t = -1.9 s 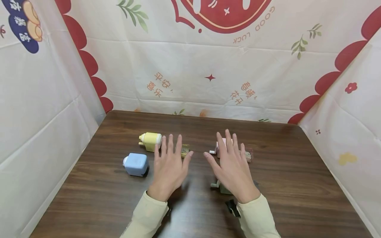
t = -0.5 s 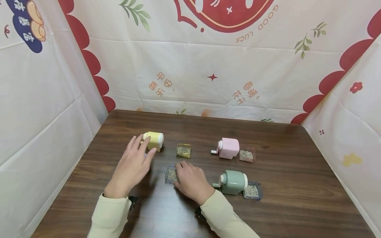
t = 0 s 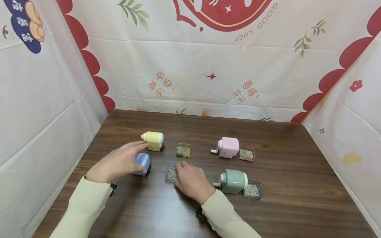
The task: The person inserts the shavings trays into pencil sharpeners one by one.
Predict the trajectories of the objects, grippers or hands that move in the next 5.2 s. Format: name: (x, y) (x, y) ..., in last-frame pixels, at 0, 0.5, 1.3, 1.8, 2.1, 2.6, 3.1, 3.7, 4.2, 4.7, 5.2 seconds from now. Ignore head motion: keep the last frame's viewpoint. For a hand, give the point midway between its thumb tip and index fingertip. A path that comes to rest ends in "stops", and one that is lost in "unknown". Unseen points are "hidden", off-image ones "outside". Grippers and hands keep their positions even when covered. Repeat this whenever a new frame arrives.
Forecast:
clear blue shavings tray: (172, 175) (171, 175) (162, 169) (157, 170) (156, 169) (155, 166) (154, 167) (155, 169) stops
left hand: (155, 157) (151, 165) stops
right hand: (182, 175) (182, 175) (172, 170) (166, 169) (163, 169) (159, 167) (157, 166) (169, 165) (167, 174) (165, 174) (162, 174)

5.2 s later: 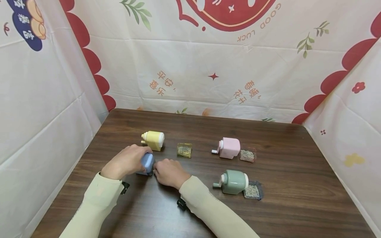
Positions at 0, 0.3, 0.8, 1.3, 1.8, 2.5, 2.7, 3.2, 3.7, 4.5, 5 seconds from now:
clear yellow shavings tray: (184, 151) (184, 151) (184, 151) (184, 151) (182, 150) (181, 150) (181, 150) (181, 150) (181, 150) (173, 147) (165, 146)
left hand: (154, 164) (154, 164) (155, 164) (160, 157) (159, 153) (157, 151) (157, 146) (162, 128) (165, 138) stops
right hand: (163, 173) (162, 173) (161, 176) (170, 156) (185, 141) (190, 148) (190, 149) (190, 149) (190, 148) (183, 144) (176, 145)

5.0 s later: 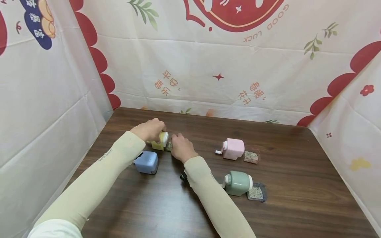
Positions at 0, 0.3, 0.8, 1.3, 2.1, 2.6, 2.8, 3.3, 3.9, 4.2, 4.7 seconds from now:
left hand: (168, 140) (168, 139) (168, 139) (168, 140) (168, 140) (168, 139) (168, 139) (168, 140) (168, 140) (168, 139) (175, 131)
right hand: (180, 145) (177, 144) (173, 143) (179, 139) (182, 148) (179, 147) (178, 147) (176, 148) (175, 147) (173, 150) (175, 141)

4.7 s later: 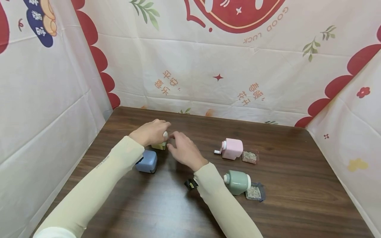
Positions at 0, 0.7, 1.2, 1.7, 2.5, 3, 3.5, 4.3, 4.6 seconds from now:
left hand: (174, 130) (185, 128) (201, 140) (205, 147) unknown
right hand: (174, 141) (211, 138) (227, 148) (238, 151) (262, 174) (261, 189) stops

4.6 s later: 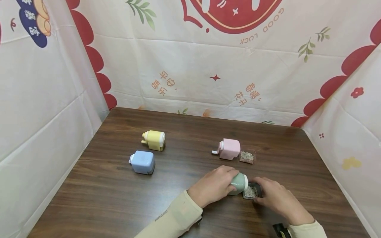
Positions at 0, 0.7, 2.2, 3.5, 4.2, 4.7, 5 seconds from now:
right hand: (258, 190) (253, 186) (248, 188) (254, 181) (248, 186) stops

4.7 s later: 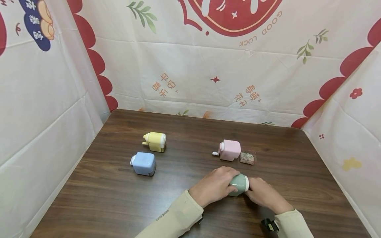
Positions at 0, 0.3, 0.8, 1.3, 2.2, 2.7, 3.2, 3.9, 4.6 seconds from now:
left hand: (244, 181) (244, 181) (245, 182) (246, 178) (230, 160) (230, 139) (242, 139) (238, 149) (238, 148)
right hand: (248, 188) (248, 188) (253, 185) (258, 158) (253, 156) (254, 156) (254, 157) (254, 157) (251, 155)

